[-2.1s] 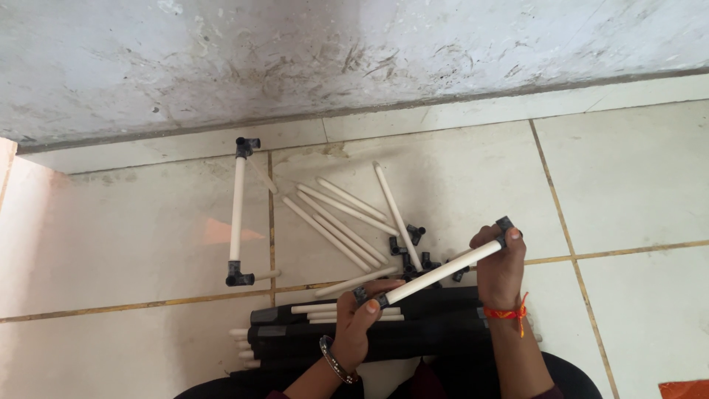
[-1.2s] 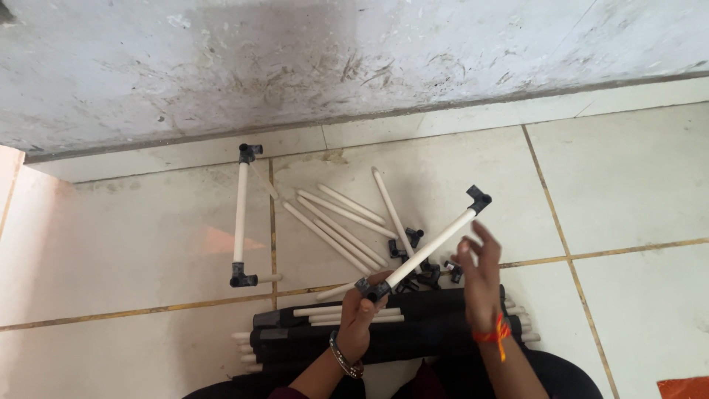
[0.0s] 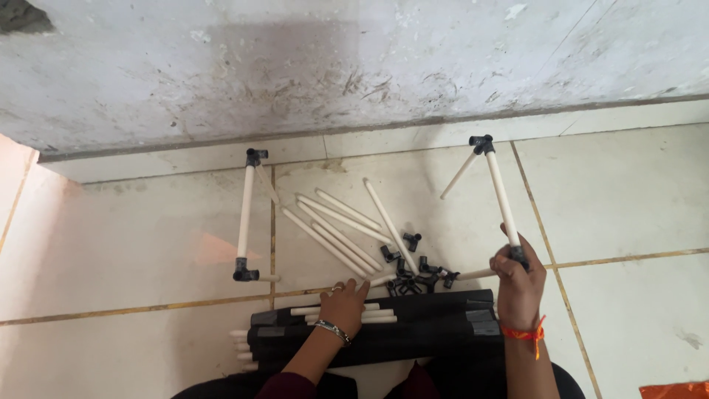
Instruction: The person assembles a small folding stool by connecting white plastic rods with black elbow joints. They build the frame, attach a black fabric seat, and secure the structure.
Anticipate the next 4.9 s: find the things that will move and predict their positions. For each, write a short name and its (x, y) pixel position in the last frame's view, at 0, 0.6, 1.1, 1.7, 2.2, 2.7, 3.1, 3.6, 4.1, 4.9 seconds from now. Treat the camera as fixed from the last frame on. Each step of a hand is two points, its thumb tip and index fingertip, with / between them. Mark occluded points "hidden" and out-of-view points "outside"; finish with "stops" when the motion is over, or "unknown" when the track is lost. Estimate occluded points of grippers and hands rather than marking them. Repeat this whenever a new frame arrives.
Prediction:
U-shaped white rod frame with black joints: (502, 199) (488, 191) (493, 190) (484, 186) (489, 184) (481, 184) (474, 185) (483, 178) (490, 180) (492, 181)
black fabric panel with rods: (410, 307) (410, 307) (410, 307) (410, 307) (410, 307) (410, 307) (410, 307) (410, 307) (410, 307) (385, 308)
white plastic rod: (371, 283) (371, 283) (371, 294) (375, 292) (380, 295) (379, 293) (374, 288) (376, 282) (376, 289) (376, 289)
white plastic rod: (315, 310) (315, 310) (315, 310) (315, 310) (315, 310) (315, 310) (331, 303) (333, 292) stops
left hand: (360, 306)/(366, 281) (365, 310)/(362, 286) (364, 310)/(363, 290) (361, 297)/(367, 292) (363, 303)/(373, 295) (360, 304)/(370, 286) (397, 329)/(397, 293) (408, 339)/(406, 306) (406, 326)/(398, 324) (404, 326)/(395, 302)
right hand: (503, 264)/(503, 227) (488, 249)/(489, 218) (487, 243)/(505, 215) (481, 252)/(492, 227) (484, 246)/(489, 228) (467, 252)/(493, 221) (462, 250)/(478, 224) (477, 238)/(487, 217) (483, 239)/(493, 219) (485, 239)/(493, 218)

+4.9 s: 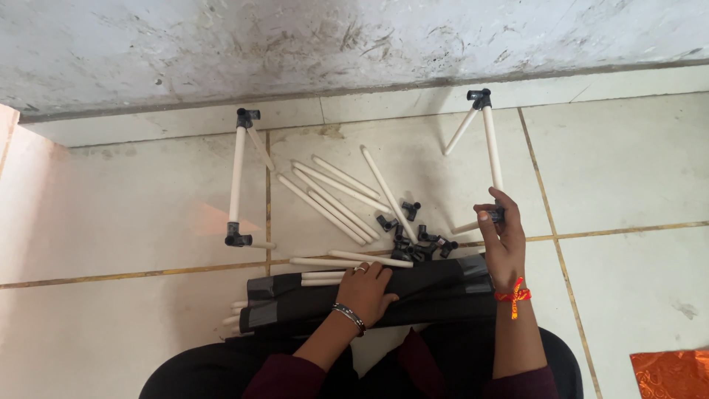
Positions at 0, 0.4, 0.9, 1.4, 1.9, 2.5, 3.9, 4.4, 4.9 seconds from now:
U-shaped white rod frame with black joints: (493, 152) (490, 151) (489, 147) (490, 148) (501, 153) (495, 150) (495, 155) (517, 155) (520, 154)
black fabric panel with rods: (377, 280) (377, 279) (375, 280) (372, 285) (348, 282) (354, 284) (335, 274) (335, 266) (344, 260)
left hand: (395, 299)/(387, 275) (390, 289)/(391, 272) (400, 294)/(393, 283) (384, 297)/(395, 275) (379, 270)/(388, 258) (387, 292)/(381, 268) (373, 258)/(348, 253) (366, 247)/(353, 243) (361, 252)/(367, 230)
right hand: (482, 212)/(492, 191) (482, 213)/(491, 190) (482, 210)/(490, 188) (481, 212)/(490, 190) (504, 216)/(508, 193) (502, 216)/(505, 192) (517, 220)/(515, 195) (534, 210)/(529, 196) (527, 214)/(528, 195)

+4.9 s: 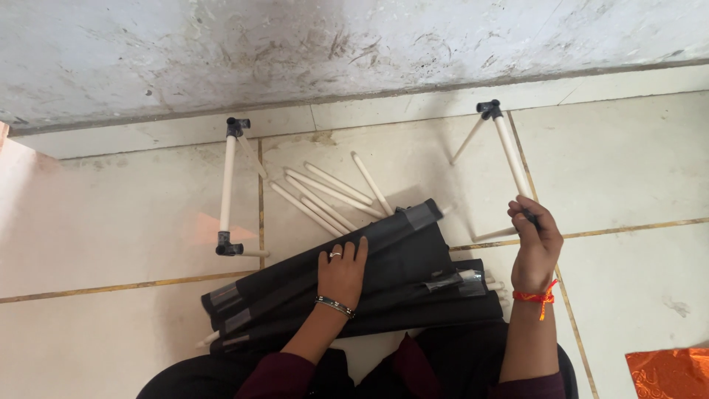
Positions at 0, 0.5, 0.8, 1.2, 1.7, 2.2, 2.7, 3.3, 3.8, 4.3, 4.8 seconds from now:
U-shaped white rod frame with black joints: (511, 158) (507, 159) (507, 158) (504, 160) (505, 160) (525, 161) (533, 156) (535, 153) (526, 155) (523, 154) (518, 156)
black fabric panel with rods: (338, 269) (337, 268) (336, 268) (337, 268) (345, 270) (367, 261) (380, 224) (361, 222) stops
left hand: (356, 261)/(361, 238) (359, 275)/(382, 246) (360, 274)/(381, 251) (361, 266)/(381, 248) (360, 264)/(378, 233) (389, 248)/(399, 221) (423, 233)/(431, 200) (392, 257)/(401, 248) (422, 280)/(408, 249) (405, 265)/(401, 251) (407, 268)/(403, 253)
right hand: (520, 218)/(520, 199) (518, 219)/(515, 200) (520, 219)/(515, 200) (520, 221)/(515, 202) (522, 220)/(518, 200) (531, 220)/(533, 199) (540, 217)/(540, 194) (541, 218)/(540, 195) (533, 216)/(533, 194) (526, 215)/(527, 193) (519, 219)/(525, 193)

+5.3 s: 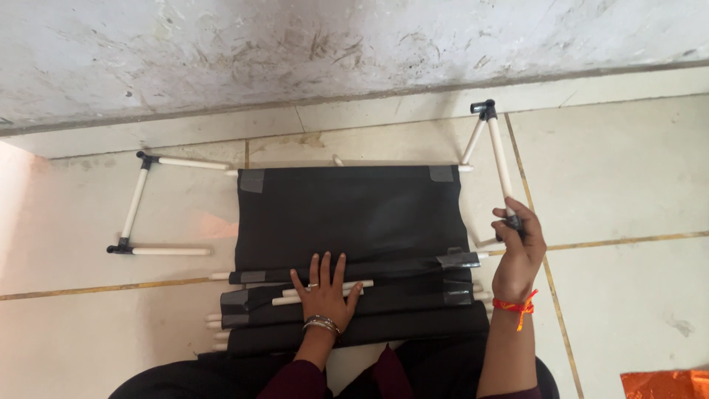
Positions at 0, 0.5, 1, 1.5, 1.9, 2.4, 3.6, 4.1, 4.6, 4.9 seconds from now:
U-shaped white rod frame with black joints: (501, 163) (502, 165) (500, 165) (520, 160) (522, 163) (528, 162) (517, 161) (521, 160) stops
left hand: (359, 284)/(340, 256) (357, 280)/(343, 257) (356, 283)/(343, 261) (353, 283)/(339, 262) (354, 281)/(340, 262) (350, 278)/(338, 260) (352, 282)/(341, 263) (347, 279)/(337, 263) (342, 275)/(336, 265) (359, 282)/(352, 258)
right hand: (500, 227)/(505, 201) (499, 227)/(500, 206) (498, 229)/(497, 208) (523, 217)/(516, 204) (524, 223)/(519, 204) (522, 221)/(519, 201) (507, 222)/(504, 201) (519, 222)/(515, 202) stops

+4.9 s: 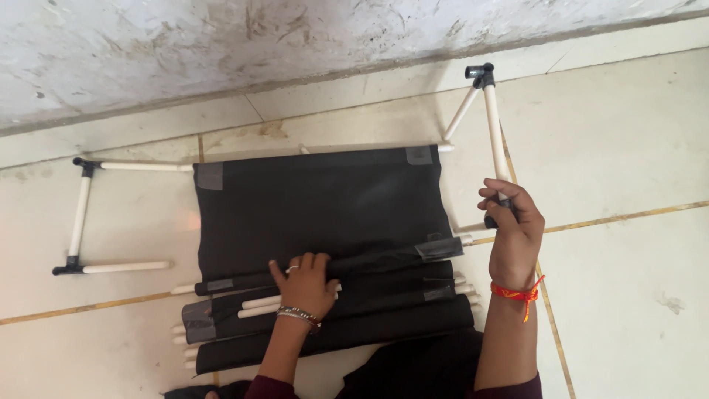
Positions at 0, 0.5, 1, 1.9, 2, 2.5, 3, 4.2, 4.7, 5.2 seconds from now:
U-shaped white rod frame with black joints: (496, 137) (497, 135) (494, 135) (493, 136) (495, 135) (498, 135) (493, 136) (472, 145) (485, 143) (480, 145)
black fabric panel with rods: (321, 217) (319, 214) (321, 210) (320, 200) (320, 201) (313, 203) (319, 200) (318, 214) (309, 195) (288, 188)
left hand: (337, 281)/(327, 257) (371, 254)/(376, 244) (366, 236)/(376, 225) (369, 230)/(379, 214) (368, 231)/(377, 215) (382, 237)/(366, 235) (371, 227)/(375, 220) (411, 173)/(413, 149) (385, 127)/(398, 104) (411, 91)/(395, 91)
right hand: (491, 207)/(487, 184) (495, 204)/(489, 180) (495, 210)/(488, 183) (499, 210)/(486, 185) (500, 211)/(486, 189) (499, 209)/(486, 209) (493, 206)/(478, 196) (471, 218)/(466, 185) (480, 207)/(480, 179) (483, 188)/(474, 180)

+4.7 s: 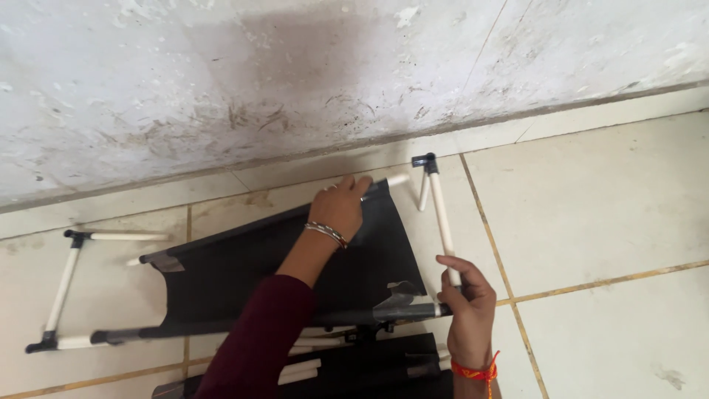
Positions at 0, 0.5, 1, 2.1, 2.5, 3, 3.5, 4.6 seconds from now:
U-shaped white rod frame with black joints: (443, 224) (438, 226) (439, 226) (437, 232) (437, 234) (425, 238) stops
black fabric panel with rods: (282, 269) (258, 268) (256, 267) (249, 257) (252, 258) (283, 285) (281, 276) (265, 270)
left hand: (355, 203)/(366, 182) (372, 177)/(360, 174) (372, 178)/(357, 178) (396, 170)/(381, 171) (399, 167)/(382, 167) (405, 170)/(412, 152) (411, 161)/(402, 171) (429, 167)/(416, 171)
right hand: (441, 286)/(440, 259) (442, 269)/(435, 258) (440, 270)/(449, 241) (434, 274)/(442, 246) (434, 276)/(444, 247) (474, 271)/(433, 249) (434, 278)/(435, 253) (435, 277)/(431, 251)

